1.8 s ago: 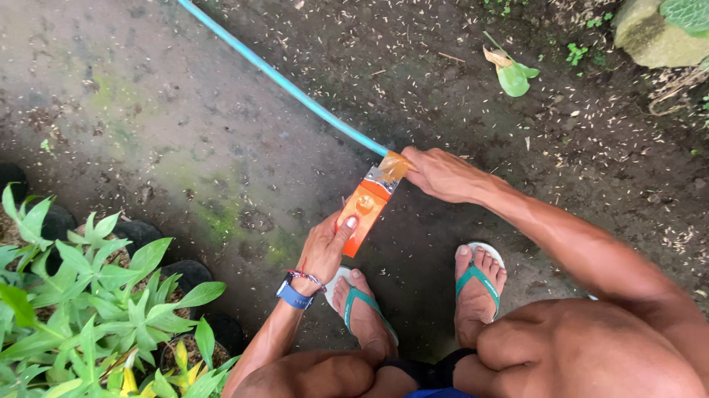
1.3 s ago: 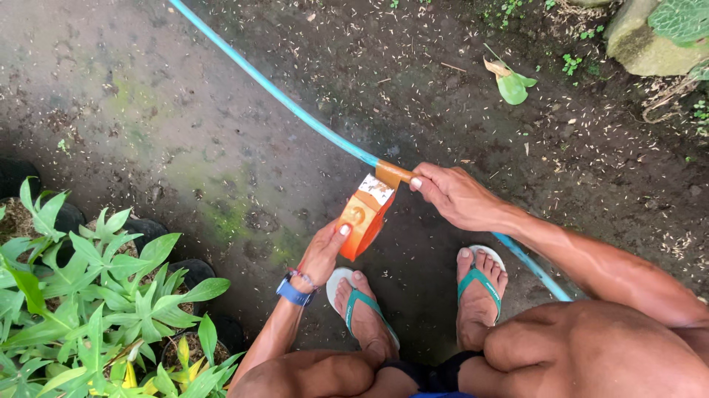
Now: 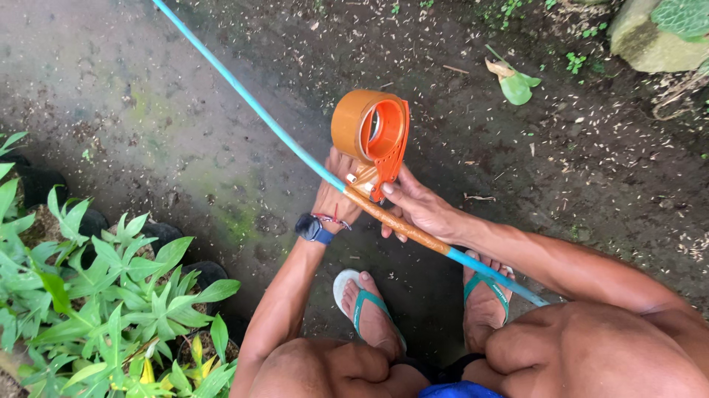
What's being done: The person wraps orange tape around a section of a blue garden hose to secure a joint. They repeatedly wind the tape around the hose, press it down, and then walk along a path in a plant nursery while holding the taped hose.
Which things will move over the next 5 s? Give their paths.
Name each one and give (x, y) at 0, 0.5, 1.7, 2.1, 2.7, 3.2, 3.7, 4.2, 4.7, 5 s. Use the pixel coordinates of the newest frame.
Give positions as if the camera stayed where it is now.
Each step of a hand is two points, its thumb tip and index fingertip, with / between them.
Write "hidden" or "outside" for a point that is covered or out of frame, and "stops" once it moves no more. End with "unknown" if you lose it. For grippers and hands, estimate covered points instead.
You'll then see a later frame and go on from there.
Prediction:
orange tape dispenser with tape roll: (372, 137) (376, 137) (393, 189) (367, 217) (390, 209) (362, 231) stops
blue garden hose: (397, 223) (398, 214) (395, 181) (406, 177) (407, 162) (389, 185) (398, 189) (405, 188) (410, 196) (425, 180)
left hand: (376, 182)/(379, 160) (362, 196)/(356, 154) (348, 175)/(335, 196) (337, 218)/(340, 227) (384, 230)/(369, 207) (363, 137)/(379, 149) (338, 133)/(371, 144) (341, 135)/(374, 142) (359, 131)/(380, 157) (382, 151)/(409, 149)
right hand: (388, 185)/(377, 160) (383, 180)/(379, 151) (396, 190)/(407, 195) (409, 180)/(418, 188) (410, 172)/(421, 176) (393, 196)/(404, 195) (406, 198)/(397, 212) (416, 216)/(430, 206) (419, 223)/(426, 209) (441, 209)/(442, 198)

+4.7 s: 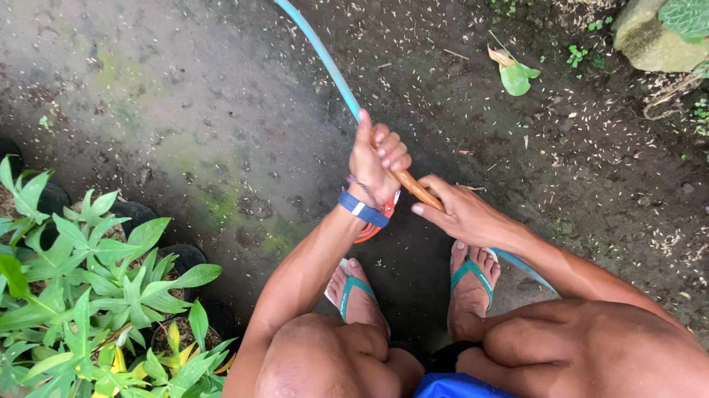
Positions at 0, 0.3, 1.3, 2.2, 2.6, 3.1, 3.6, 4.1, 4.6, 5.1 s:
orange tape dispenser with tape roll: (376, 223) (376, 223) (376, 223) (394, 217) (404, 215) (388, 219) (388, 217) (386, 220) (383, 214) (384, 220)
blue garden hose: (409, 182) (424, 167) (424, 160) (426, 168) (408, 183) (408, 186) (407, 187) (408, 186) (409, 181) (426, 161)
left hand: (359, 112)/(379, 140) (382, 134)/(409, 134) (438, 173)/(437, 162) (371, 243)/(365, 228) (380, 234)/(376, 221) (368, 236)/(365, 225) (369, 231)/(367, 222) (370, 233)/(368, 223) (374, 222)/(367, 222) (372, 231)/(363, 232)
right hand: (417, 211)/(423, 197) (440, 198)/(440, 187) (445, 189)/(456, 194) (449, 181)/(443, 168) (438, 189)/(423, 187) (436, 197)/(419, 177) (419, 185)/(416, 205) (422, 176)/(419, 205) (427, 215)/(431, 195) (452, 189)/(454, 197)

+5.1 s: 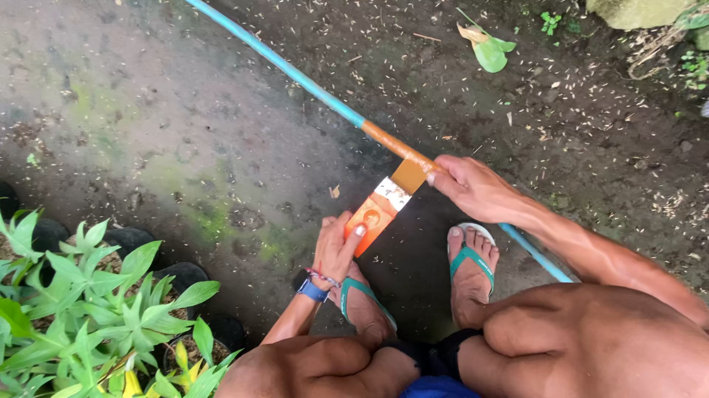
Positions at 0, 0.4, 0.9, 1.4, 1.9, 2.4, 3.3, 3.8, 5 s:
orange tape dispenser with tape roll: (374, 216) (389, 195) (389, 202) (368, 207) stops
blue garden hose: (404, 151) (401, 158) (394, 162) (410, 137) (416, 142) (426, 136) (385, 136) (360, 129) (456, 73)
left hand: (360, 230)/(352, 232) (382, 204)/(375, 204) (389, 219)/(365, 179) (395, 152)/(421, 145) (413, 108)/(418, 143) (410, 95)/(412, 127) (380, 98)/(385, 132) (344, 89)/(347, 129) (415, 148)/(417, 138)
right hand: (435, 177)/(438, 185) (434, 188)/(434, 198) (419, 191)/(423, 202) (433, 166)/(437, 180) (445, 163)/(461, 182) (455, 166)/(468, 176) (430, 176)/(420, 170) (406, 171)/(410, 184) (501, 109)/(508, 95)

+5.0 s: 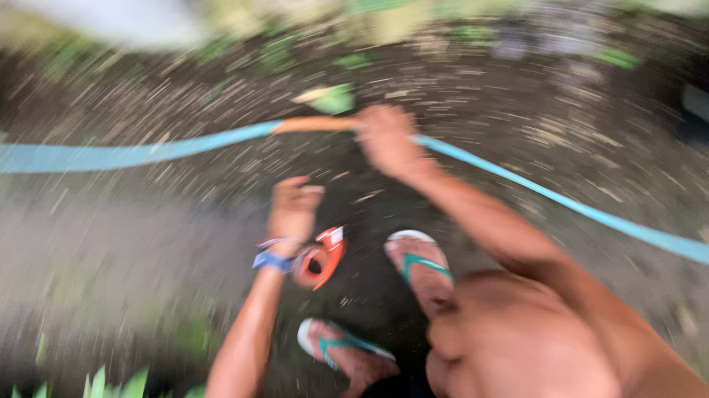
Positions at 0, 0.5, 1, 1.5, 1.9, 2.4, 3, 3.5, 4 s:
orange tape dispenser with tape roll: (319, 260) (334, 255) (311, 339) (149, 316) outside outside hidden hidden hidden
left hand: (320, 197)/(318, 188) (337, 280)/(328, 264) (303, 369)/(307, 355) (182, 349)/(180, 348) outside unknown
right hand: (365, 136)/(364, 123) (356, 131)/(351, 111) (351, 251)/(318, 204) (345, 273)/(330, 256) outside unknown

